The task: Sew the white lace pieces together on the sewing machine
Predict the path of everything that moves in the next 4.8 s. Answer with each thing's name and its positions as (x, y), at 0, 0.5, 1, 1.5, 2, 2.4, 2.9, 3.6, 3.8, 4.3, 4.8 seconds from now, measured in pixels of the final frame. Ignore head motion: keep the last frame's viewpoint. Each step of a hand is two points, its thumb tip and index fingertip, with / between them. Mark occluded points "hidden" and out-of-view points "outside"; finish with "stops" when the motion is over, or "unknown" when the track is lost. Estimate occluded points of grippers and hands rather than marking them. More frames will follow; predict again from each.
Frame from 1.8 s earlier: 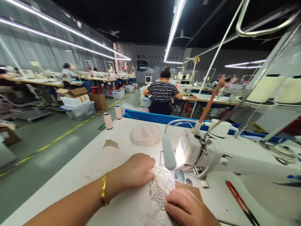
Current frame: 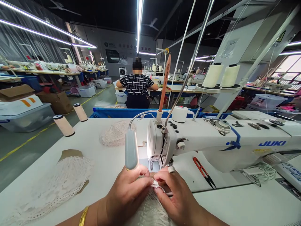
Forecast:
white lace piece: (151, 206) (163, 224) (161, 202) (158, 199) (158, 194) (158, 192) (158, 186) (156, 172) (155, 174) (155, 174) (155, 169)
left hand: (147, 179)/(154, 183) (163, 219)/(158, 221) (148, 180)/(148, 191) (149, 178)/(152, 184) (148, 175)/(153, 177) (150, 175)/(153, 178) (149, 175)/(155, 178) (150, 175)/(151, 184) (149, 184)/(154, 191) (148, 180)/(154, 183) (147, 178)/(152, 185)
right hand: (160, 185)/(156, 184) (167, 213)/(170, 219) (158, 175)/(159, 179) (159, 179)/(152, 183) (160, 173)/(151, 174) (161, 173)/(152, 172) (156, 188)/(155, 185) (159, 177)/(159, 185) (156, 190)/(159, 195) (160, 183)/(155, 183) (159, 183)/(153, 184)

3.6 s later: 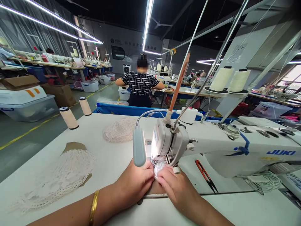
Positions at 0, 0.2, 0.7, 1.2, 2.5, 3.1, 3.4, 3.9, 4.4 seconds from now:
white lace piece: (159, 171) (157, 174) (158, 173) (158, 168) (149, 163) (151, 172) (150, 172) (149, 171) (149, 162)
left hand: (153, 174)/(153, 182) (152, 182)/(156, 190) (150, 178)/(156, 182) (149, 177)/(154, 183) (147, 187)/(146, 192) (150, 181)/(151, 191) (150, 180)/(151, 188) (150, 192)/(154, 200) (150, 177)/(152, 181)
right hand: (162, 176)/(161, 185) (158, 189)/(161, 194) (162, 183)/(157, 183) (162, 182)/(155, 183) (162, 180)/(155, 179) (166, 181)/(162, 187) (166, 180)/(160, 184) (165, 186)/(158, 190) (164, 176)/(154, 171)

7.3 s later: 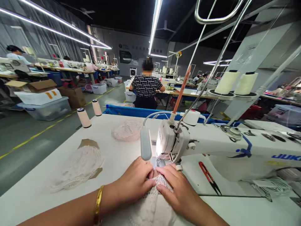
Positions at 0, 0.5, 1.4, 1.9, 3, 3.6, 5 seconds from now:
white lace piece: (155, 200) (154, 196) (155, 203) (156, 203) (157, 205) (157, 204) (162, 195)
left hand: (152, 181)/(149, 179) (155, 178)/(147, 182) (158, 180)/(162, 184) (154, 180)/(160, 187) (150, 181)/(158, 186) (158, 185)/(156, 193) (155, 180)/(160, 173)
right hand: (160, 185)/(155, 171) (165, 183)/(159, 180) (165, 183)/(164, 185) (166, 187)/(163, 182) (168, 191)/(162, 191) (164, 181)/(163, 187) (168, 171)/(160, 169)

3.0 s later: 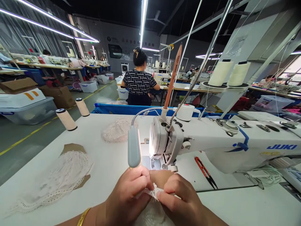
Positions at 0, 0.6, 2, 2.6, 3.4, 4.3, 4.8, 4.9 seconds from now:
white lace piece: (153, 207) (154, 208) (157, 193) (157, 193) (154, 176) (151, 170) (151, 173) (151, 174)
left hand: (143, 186)/(152, 192) (153, 188)/(151, 197) (150, 182)/(155, 174) (150, 182)/(155, 175) (146, 179)/(149, 180) (146, 170)/(151, 176) (149, 177)/(148, 185) (152, 180)/(149, 186)
right hand: (163, 197)/(156, 198) (159, 183)/(159, 191) (163, 171)/(155, 170) (164, 170)/(154, 168) (165, 174)/(159, 178) (165, 169)/(161, 175) (164, 168)/(162, 178) (164, 169)/(162, 179)

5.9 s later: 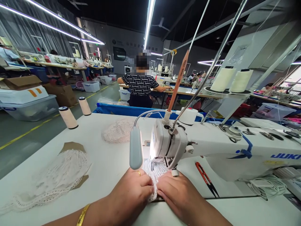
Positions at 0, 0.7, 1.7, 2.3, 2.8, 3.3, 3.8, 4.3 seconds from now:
white lace piece: (153, 177) (153, 171) (155, 172) (154, 170) (154, 167) (151, 169) (148, 192) (150, 197)
left hand: (150, 189)/(153, 198) (153, 170)/(148, 180) (149, 181)/(149, 189) (147, 182)/(150, 187) (148, 170)/(150, 175) (147, 170)/(149, 176) (148, 178)/(142, 186) (148, 177)/(148, 183)
right hand: (160, 187)/(163, 199) (162, 173)/(154, 174) (166, 188)/(155, 189) (166, 185)/(154, 184) (166, 181)/(153, 174) (165, 179)/(153, 170) (162, 189)/(148, 183) (166, 187)/(155, 189)

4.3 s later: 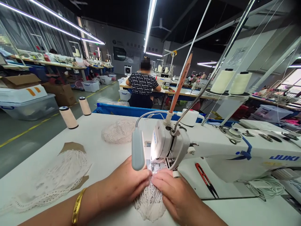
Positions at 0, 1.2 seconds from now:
white lace piece: (150, 198) (155, 189)
left hand: (148, 178)/(149, 184) (148, 189)/(148, 195)

